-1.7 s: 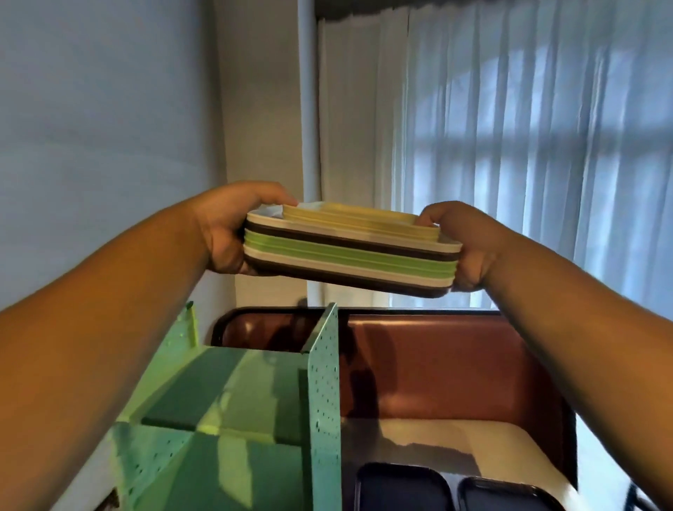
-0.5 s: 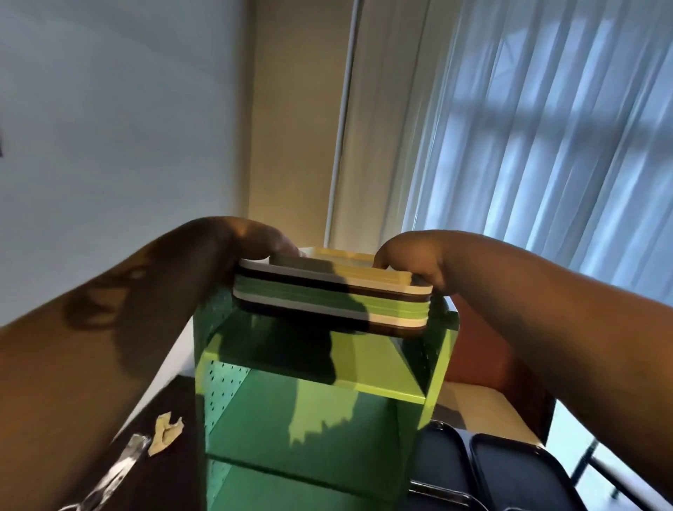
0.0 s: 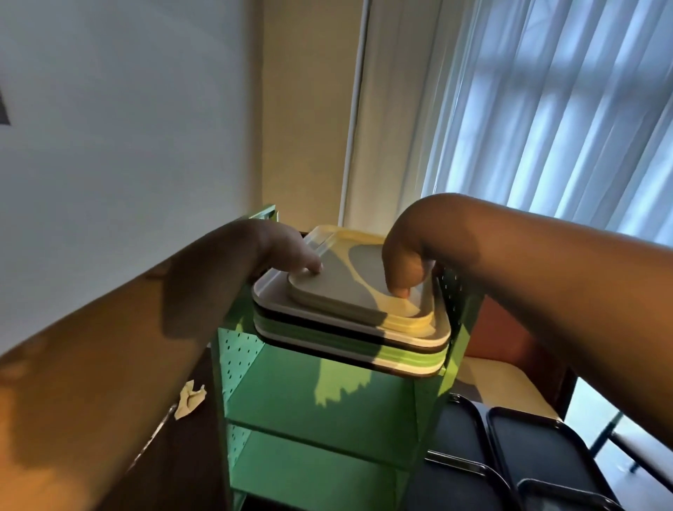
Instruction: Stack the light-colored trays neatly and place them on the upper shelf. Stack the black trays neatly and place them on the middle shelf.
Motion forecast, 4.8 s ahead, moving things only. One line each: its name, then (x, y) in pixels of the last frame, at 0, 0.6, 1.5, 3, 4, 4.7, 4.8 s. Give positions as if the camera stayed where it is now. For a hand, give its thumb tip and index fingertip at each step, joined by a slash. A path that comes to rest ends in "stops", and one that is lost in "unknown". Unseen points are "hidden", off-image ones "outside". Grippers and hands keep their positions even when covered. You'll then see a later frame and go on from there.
stack of multicolored trays: (352, 300) (381, 300) hidden hidden hidden hidden hidden
scuffed black tray: (568, 498) (568, 498) outside (533, 480) (573, 482) outside outside
black tray: (542, 451) (542, 451) (542, 451) (604, 504) outside hidden hidden
left hand: (323, 269)/(304, 266) (483, 182)/(459, 178) outside (489, 465)/(493, 472) (520, 470)/(508, 473) outside/(451, 506) outside
right hand: (402, 293)/(404, 287) (495, 203)/(489, 209) outside outside outside outside outside

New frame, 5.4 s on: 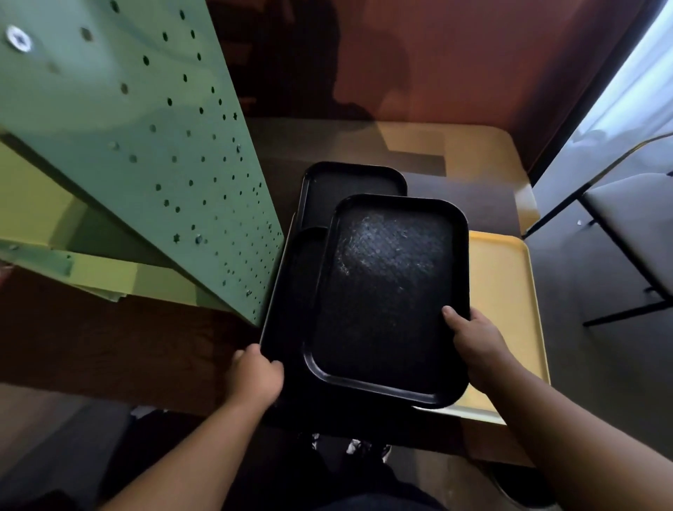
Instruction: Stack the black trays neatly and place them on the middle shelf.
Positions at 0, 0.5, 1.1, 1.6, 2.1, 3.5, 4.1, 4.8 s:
scuffed black tray: (389, 298) (393, 308) (489, 286) (539, 293) (556, 296) hidden hidden hidden
black tray: (292, 316) (295, 319) (328, 255) (414, 250) (438, 266) (425, 269) (423, 269) (436, 260)
black tray: (349, 184) (349, 184) (349, 184) (349, 184) (349, 184) (326, 231) (331, 236) (327, 239)
left hand: (273, 362)/(261, 354) (265, 333)/(258, 351) (257, 280)/(243, 283) (338, 269)/(334, 262) (369, 270)/(365, 263) (290, 286)/(277, 263) (315, 298)/(300, 295) (306, 283)/(318, 269)
right hand: (444, 309)/(438, 308) (447, 316)/(441, 314) (548, 312)/(535, 306) (562, 301)/(543, 303) (574, 286)/(528, 291) (479, 273)/(473, 274) (487, 277)/(480, 276) (512, 267)/(497, 269)

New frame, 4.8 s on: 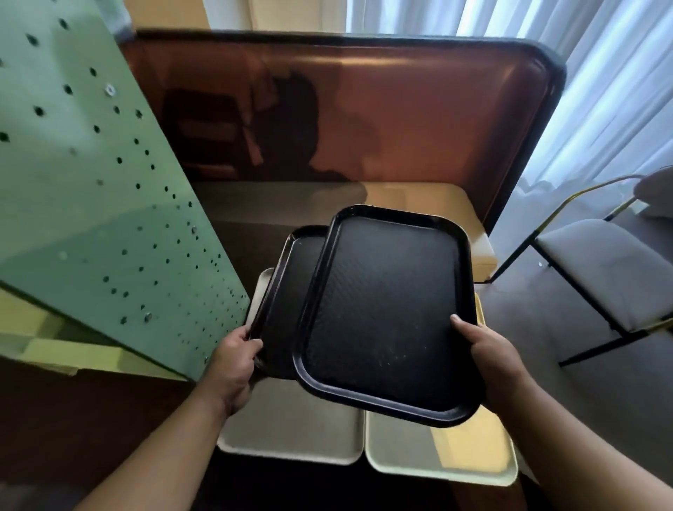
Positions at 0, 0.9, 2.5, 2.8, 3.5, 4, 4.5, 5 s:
black tray: (391, 314) (367, 350) hidden hidden outside outside outside outside
left hand: (263, 346)/(276, 330) (257, 362)/(285, 351) unknown
right hand: (451, 321)/(441, 323) (461, 364)/(446, 312) unknown

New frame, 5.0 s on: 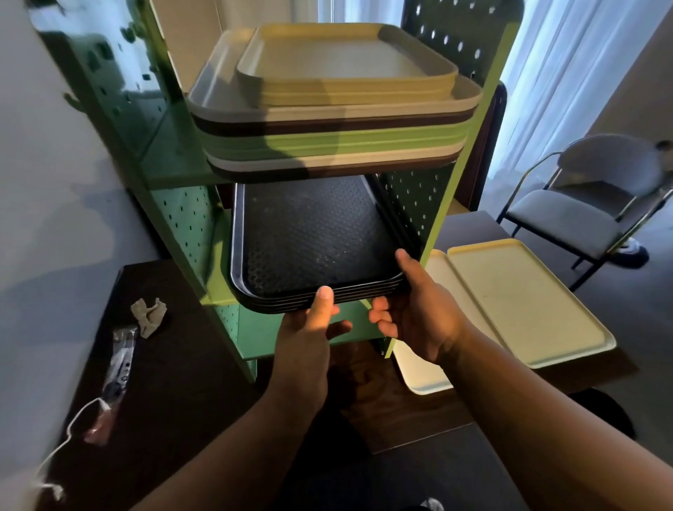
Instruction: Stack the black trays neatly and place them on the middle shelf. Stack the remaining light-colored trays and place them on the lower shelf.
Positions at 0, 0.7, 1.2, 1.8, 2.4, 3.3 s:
off-white tray: (447, 316) (447, 316) (447, 316) (477, 286) (540, 250) (575, 262)
pale yellow tray: (528, 300) (528, 300) (528, 300) (528, 300) (528, 300) (563, 284)
left hand: (328, 287)/(334, 293) (512, 336)/(491, 323) (516, 340)/(501, 337) (508, 398)/(500, 381) (570, 302)/(552, 295) (490, 327)/(488, 325)
right hand: (396, 254)/(374, 292) (545, 297)/(536, 305) (577, 305)/(583, 302) (542, 306)/(542, 297) (530, 280)/(528, 283) (576, 301)/(569, 292)

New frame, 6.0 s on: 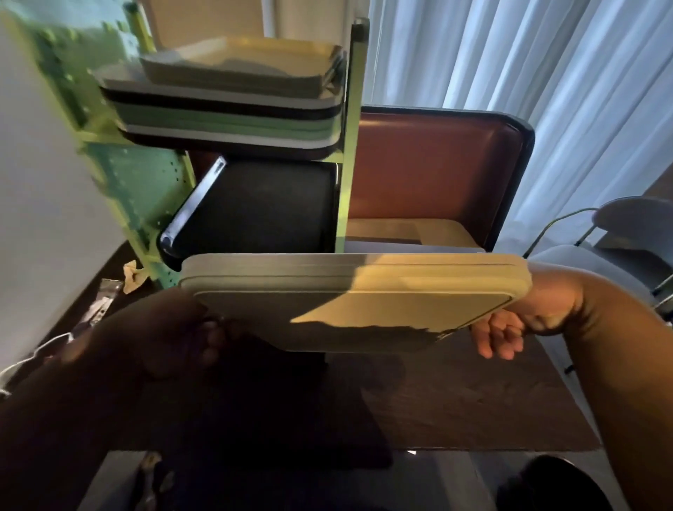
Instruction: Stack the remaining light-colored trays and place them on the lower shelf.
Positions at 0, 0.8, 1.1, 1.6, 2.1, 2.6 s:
off-white tray: hidden (226, 304) (234, 325) (250, 324) (257, 316) (250, 319)
pale yellow tray: hidden (224, 332) (224, 373) hidden hidden hidden

